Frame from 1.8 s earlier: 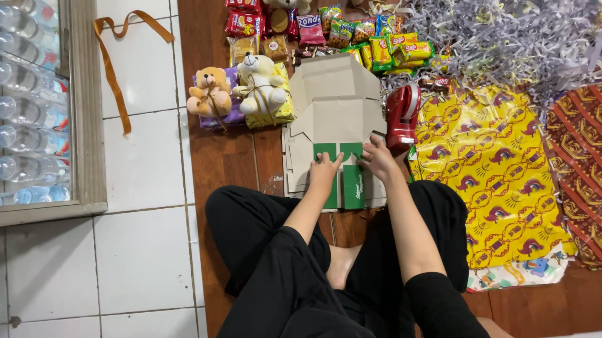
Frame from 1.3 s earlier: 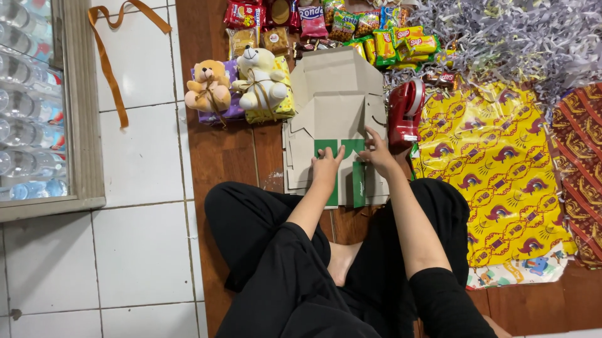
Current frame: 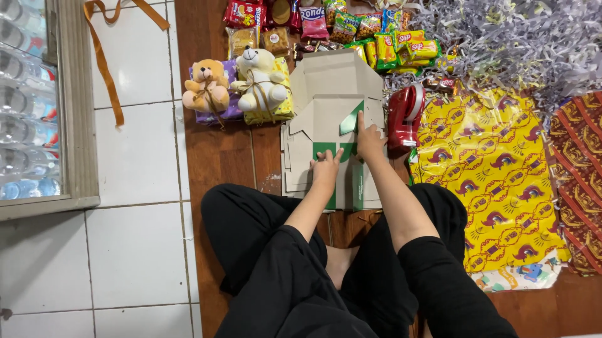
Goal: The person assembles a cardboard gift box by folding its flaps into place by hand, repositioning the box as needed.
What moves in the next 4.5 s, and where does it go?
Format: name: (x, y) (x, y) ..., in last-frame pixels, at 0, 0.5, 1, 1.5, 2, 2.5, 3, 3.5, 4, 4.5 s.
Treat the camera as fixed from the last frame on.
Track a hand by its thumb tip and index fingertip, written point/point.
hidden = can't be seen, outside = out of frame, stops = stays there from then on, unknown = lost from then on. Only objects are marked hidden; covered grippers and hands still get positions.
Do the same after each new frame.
left hand: (325, 164)/(342, 149) (324, 163)/(343, 148) (323, 162)/(346, 145) (325, 162)/(350, 147) (328, 160)/(349, 147) (326, 162)/(348, 148) (341, 181)/(348, 147) (332, 162)/(348, 149) (318, 157)/(323, 152) (301, 146)/(289, 126)
right hand: (359, 157)/(362, 112) (367, 140)/(364, 107) (363, 157)/(366, 112) (369, 152)/(366, 121) (364, 158)/(364, 136) (353, 157)/(359, 139) (337, 174)/(352, 149) (323, 205)/(344, 163) (320, 207)/(343, 163) (319, 208)/(344, 163)

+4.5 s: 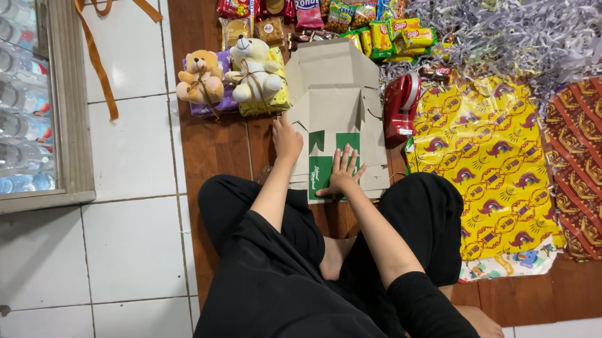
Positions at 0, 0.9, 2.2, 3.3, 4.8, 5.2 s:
green and grey cardboard box: (334, 141) (334, 141) (334, 141) (336, 141) (332, 152) (333, 161)
left hand: (296, 134)/(284, 114) (321, 140)/(317, 122) (325, 143)/(318, 122) (323, 146)/(318, 121) (312, 139)/(307, 126) (312, 140)/(307, 134)
right hand: (315, 196)/(339, 151) (314, 196)/(339, 151) (315, 194)/(339, 150) (331, 172)/(342, 151) (361, 141)/(365, 130) (360, 140)/(363, 137)

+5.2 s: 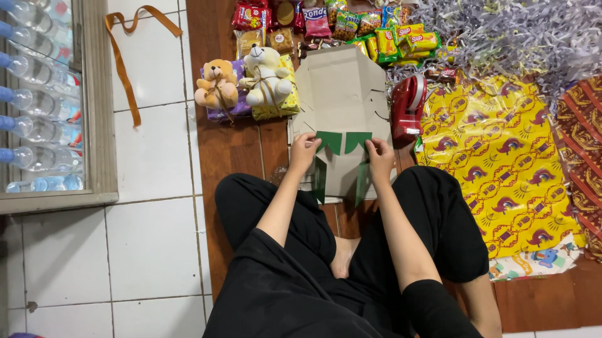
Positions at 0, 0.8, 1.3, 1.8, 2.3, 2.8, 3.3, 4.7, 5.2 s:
green and grey cardboard box: (341, 161) (338, 163) (341, 157) (349, 122) (342, 152) (343, 153) (337, 153) stops
yellow gift with white teddy bear: (271, 84) (271, 84) (271, 84) (271, 84) (271, 84) (271, 84) (271, 84) (259, 85) (254, 90)
purple gift with orange teddy bear: (222, 89) (222, 89) (222, 89) (222, 89) (222, 89) (222, 89) (222, 89) (212, 88) (205, 92)
left hand: (321, 141)/(316, 135) (311, 152)/(305, 137) (322, 156)/(311, 144) (322, 135)/(315, 111) (334, 177)/(322, 148) (331, 170)/(320, 145) (326, 170)/(315, 144) (320, 168)/(316, 152) (319, 166)/(310, 145)
right hand: (367, 140)/(370, 138) (358, 160)/(366, 145) (364, 149)/(373, 138) (376, 115)/(388, 102) (363, 153)/(370, 142) (361, 155)/(370, 141) (352, 157)/(362, 139) (281, 104)/(283, 82) (277, 111)/(282, 97)

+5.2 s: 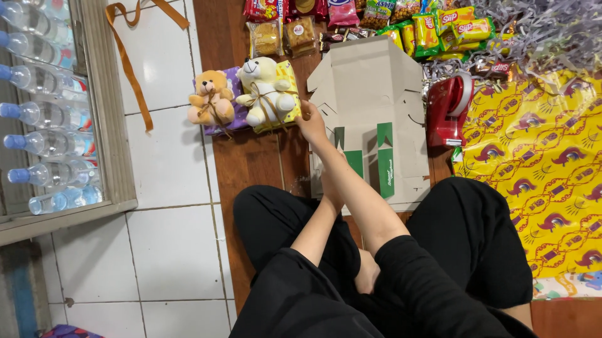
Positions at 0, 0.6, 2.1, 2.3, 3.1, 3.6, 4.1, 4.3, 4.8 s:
left hand: (343, 178)/(333, 155) (339, 164)/(335, 152) (359, 180)/(337, 157) stops
right hand: (296, 118)/(302, 101) (400, 179)/(396, 162) (348, 196)/(378, 160) (349, 195)/(378, 160) (378, 178)/(383, 156) (375, 183)/(384, 122) (373, 182)/(383, 122) (373, 180)/(383, 125) (373, 180)/(383, 128)

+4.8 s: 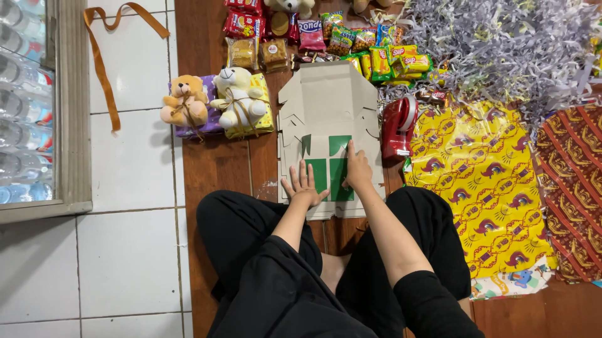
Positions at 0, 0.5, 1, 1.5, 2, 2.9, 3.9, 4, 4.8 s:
right hand: (343, 189)/(352, 141) (343, 188)/(352, 144) (344, 187)/(352, 151) (343, 159)/(344, 154) (347, 163)/(344, 156) (300, 139)/(339, 124) (311, 162)/(308, 139) (311, 160)/(305, 140) (304, 163)/(304, 138)

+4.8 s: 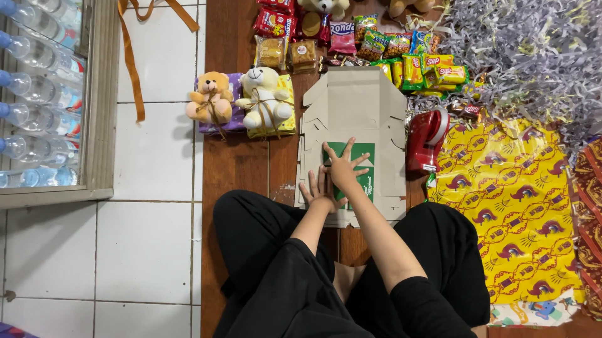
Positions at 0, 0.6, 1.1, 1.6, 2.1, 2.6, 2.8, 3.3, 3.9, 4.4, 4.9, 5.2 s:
green and grey cardboard box: (349, 176) (348, 177) (352, 178) (349, 182) (366, 164) (359, 166) (359, 168) (355, 166) (359, 169) stops
left hand: (346, 198)/(328, 173) (346, 198)/(328, 174) (350, 199)/(331, 174) (320, 195)/(317, 188) (331, 187)/(332, 170) (336, 191)/(331, 181) (349, 192)/(336, 180) (316, 183)/(314, 178) (330, 193)/(330, 197) (324, 193)/(327, 197) (330, 194)/(331, 194) (332, 201)/(333, 202)
right hand: (324, 169)/(326, 143) (326, 172)/(325, 154) (382, 188)/(390, 172) (376, 207)/(381, 192) (385, 190)/(397, 172) (369, 206)/(365, 198) (340, 220)/(357, 198) (333, 232)/(341, 197) (342, 218)/(339, 202) (342, 221)/(337, 206) (341, 214)/(341, 213) (337, 208)/(339, 207)

